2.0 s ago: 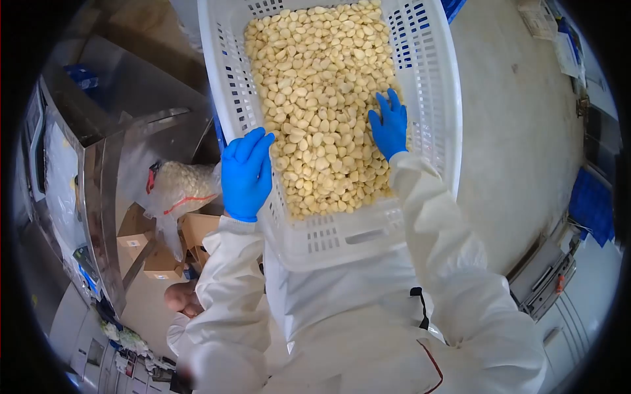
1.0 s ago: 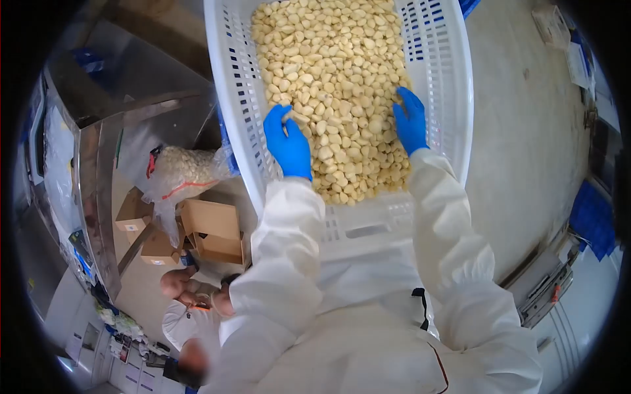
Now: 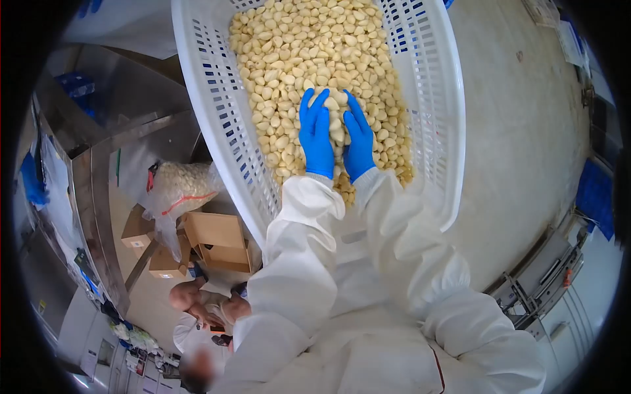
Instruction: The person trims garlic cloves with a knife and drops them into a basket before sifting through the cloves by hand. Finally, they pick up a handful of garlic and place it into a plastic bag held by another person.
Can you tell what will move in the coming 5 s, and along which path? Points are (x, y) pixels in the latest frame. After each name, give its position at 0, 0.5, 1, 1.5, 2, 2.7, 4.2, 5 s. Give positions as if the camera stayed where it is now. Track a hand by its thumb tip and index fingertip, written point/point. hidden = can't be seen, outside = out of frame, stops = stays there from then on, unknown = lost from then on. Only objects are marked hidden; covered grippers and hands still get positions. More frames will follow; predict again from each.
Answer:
handful of peeled garlic: (335, 113) (343, 129) hidden hidden hidden hidden hidden hidden
handful of peeled garlic: hidden hidden hidden hidden (338, 123) (326, 128) (493, 73) outside
left hand: (325, 110)/(323, 93) (330, 122)/(329, 94) (320, 132)/(316, 119) (308, 103)/(314, 89) (330, 113)/(326, 100) (285, 110)/(297, 87) unknown
right hand: (346, 113)/(345, 96) (356, 108)/(342, 93) (340, 136)/(338, 123) (332, 94)/(325, 83) (346, 113)/(343, 96) (352, 100)/(333, 72) unknown

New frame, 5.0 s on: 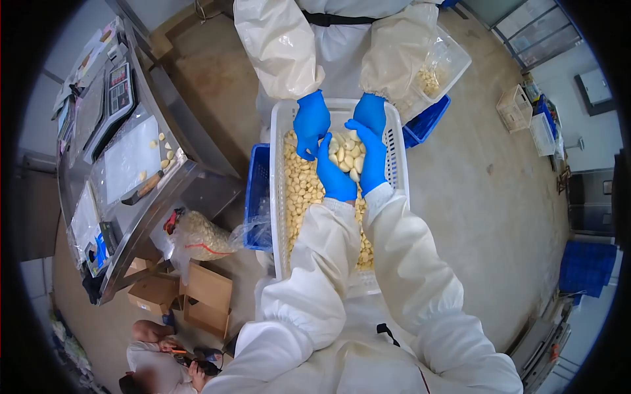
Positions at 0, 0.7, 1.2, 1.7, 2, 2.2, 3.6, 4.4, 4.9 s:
handful of peeled garlic: (347, 154) (335, 147) (335, 147) (335, 147) (335, 147) (335, 147) hidden hidden hidden
handful of peeled garlic: hidden hidden hidden hidden hidden (332, 211) (329, 141) hidden hidden
left hand: (326, 142)/(331, 140) (322, 138)/(325, 138) (304, 193)/(305, 192) (332, 212)/(332, 203) (321, 214)/(320, 204) (330, 213)/(329, 203) (309, 133)/(312, 131) (280, 199)/(270, 193) (279, 199)/(268, 195)
right hand: (358, 131)/(351, 124) (360, 133)/(353, 127) (358, 185)/(355, 183) (342, 218)/(341, 206) (350, 223)/(356, 210) (331, 217)/(338, 206) (358, 123)/(351, 118) (309, 209)/(309, 200) (351, 222)/(352, 216)

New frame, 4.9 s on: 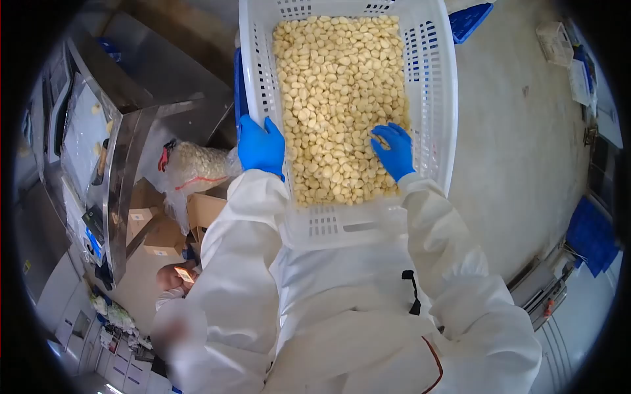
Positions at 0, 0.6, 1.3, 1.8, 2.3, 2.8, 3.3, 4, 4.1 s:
curved knife with wooden handle: (101, 165) (101, 165) (101, 165) (101, 165) (92, 224) (179, 336) (191, 347) (174, 309) (180, 321)
peeled garlic clove: hidden hidden hidden (140, 254) (120, 285) (130, 317) (137, 330) (148, 327) (145, 324)
left hand: (267, 121)/(252, 117) (268, 121)/(253, 122) (276, 144)/(249, 127) (139, 260)/(139, 246) (121, 294)/(117, 276) (132, 329)/(124, 304) (137, 340)/(129, 316) (150, 338)/(144, 315) (147, 335)/(140, 310)
right hand: (373, 142)/(374, 134) (329, 112)/(320, 107) (316, 203)/(320, 190) (104, 212)/(98, 205) (100, 228)/(95, 215) (200, 349)/(186, 336) (214, 355)/(198, 347) (202, 332)/(199, 313) (208, 341)/(203, 324)

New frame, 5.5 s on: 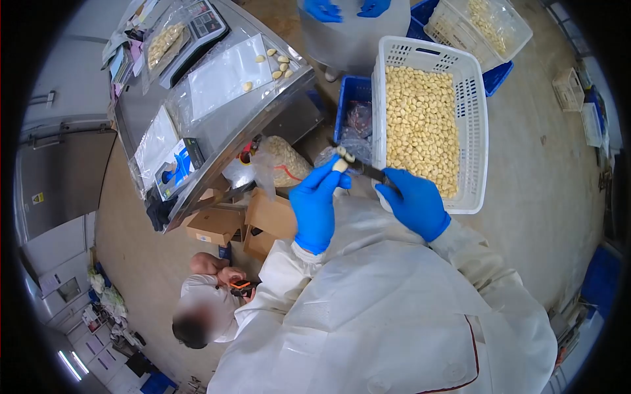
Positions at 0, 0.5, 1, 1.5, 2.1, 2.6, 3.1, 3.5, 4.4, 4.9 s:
curved knife with wooden handle: (373, 172) (371, 189) (381, 173) (401, 175) (382, 170) (245, 104) (336, 138) (326, 142) (383, 155) (369, 182)
peeled garlic clove: (340, 165) (324, 163) (327, 166) (368, 151) (348, 163) (327, 155) (299, 144) (267, 132) (333, 175) (315, 171)
peeled garlic clove: (247, 86) (247, 86) (247, 86) (247, 86) (247, 86) (247, 86) (248, 87) (278, 122) (350, 171) (331, 162)
left hand: (338, 174)/(338, 159) (317, 173)/(325, 156) (313, 174)/(328, 160) (361, 147)/(370, 146) (347, 166)/(352, 169) (234, 138)/(241, 131) (252, 87)/(248, 81) (278, 132)/(276, 115) (351, 179)/(349, 161) (333, 175)/(330, 154)
right hand: (380, 188)/(386, 176) (385, 206)/(389, 189) (393, 192)/(396, 180) (414, 190)/(420, 188) (402, 182)/(407, 178) (272, 116)/(273, 105) (357, 160)/(359, 152) (351, 160)/(352, 144) (392, 170)/(394, 154) (391, 198)/(390, 182)

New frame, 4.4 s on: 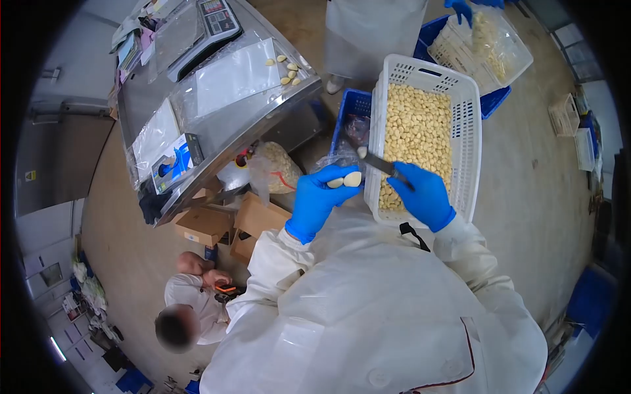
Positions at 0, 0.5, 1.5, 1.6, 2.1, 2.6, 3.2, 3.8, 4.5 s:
curved knife with wooden handle: (385, 166) (370, 191) (403, 186) (407, 187) (393, 177) (352, 180) (357, 189) (368, 192) (377, 187)
peeled garlic clove: (335, 182) (319, 176) (351, 155) (353, 154) (328, 162) (304, 173) hidden hidden hidden
peeled garlic clove: (352, 179) (334, 169) (367, 150) (359, 145) (333, 151) (309, 158) (320, 166) (326, 174) (343, 176)
left hand: (352, 187)/(352, 169) (336, 182)/(335, 161) (365, 151)/(372, 148) (353, 145)/(364, 143) (324, 151)/(341, 148) (302, 159)/(315, 152) (310, 167)/(326, 162) (316, 168)/(331, 163) (334, 170)/(348, 166)
right hand: (391, 181)/(394, 167) (388, 208)/(388, 193) (417, 202)/(423, 200) (421, 205)/(427, 202) (406, 193)/(410, 188) (370, 194)/(368, 178) (376, 201)/(373, 182) (388, 207)/(385, 189) (393, 201)/(393, 184)

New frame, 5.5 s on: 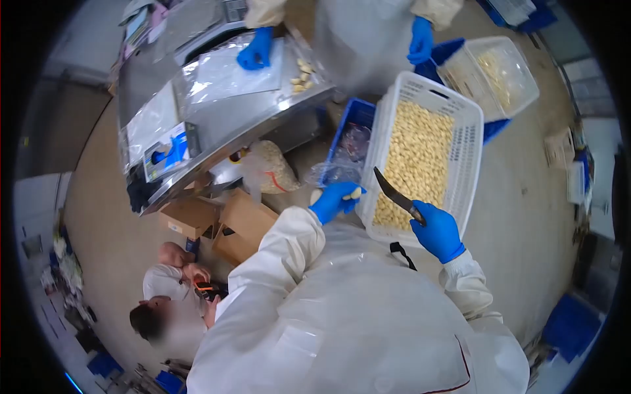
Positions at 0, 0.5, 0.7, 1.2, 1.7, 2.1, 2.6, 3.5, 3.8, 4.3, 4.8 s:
curved knife with wooden handle: (401, 200) (231, 114) (231, 113) (265, 101) hidden hidden hidden hidden hidden hidden hidden
peeled garlic clove: (355, 193) (275, 212) (270, 206) hidden hidden hidden hidden hidden hidden hidden hidden
left hand: (353, 185)/(361, 192) (270, 204)/(283, 200) (264, 200)/(275, 193) (386, 189)/(390, 188) (408, 156)/(405, 150) (395, 200)/(396, 187) (402, 194)/(403, 186) (401, 191)/(404, 186) (415, 213)/(422, 202) (411, 132)/(412, 130) (413, 155)/(416, 149)
right hand: (412, 219)/(412, 205) (242, 112)/(240, 111) (249, 116)/(241, 110) (414, 215)/(413, 211) (431, 162)/(434, 153) (432, 202)/(434, 192) (431, 169)/(431, 169) (485, 205)/(485, 200) (478, 219)/(478, 215) (450, 166)/(448, 161) (427, 159)/(425, 152)

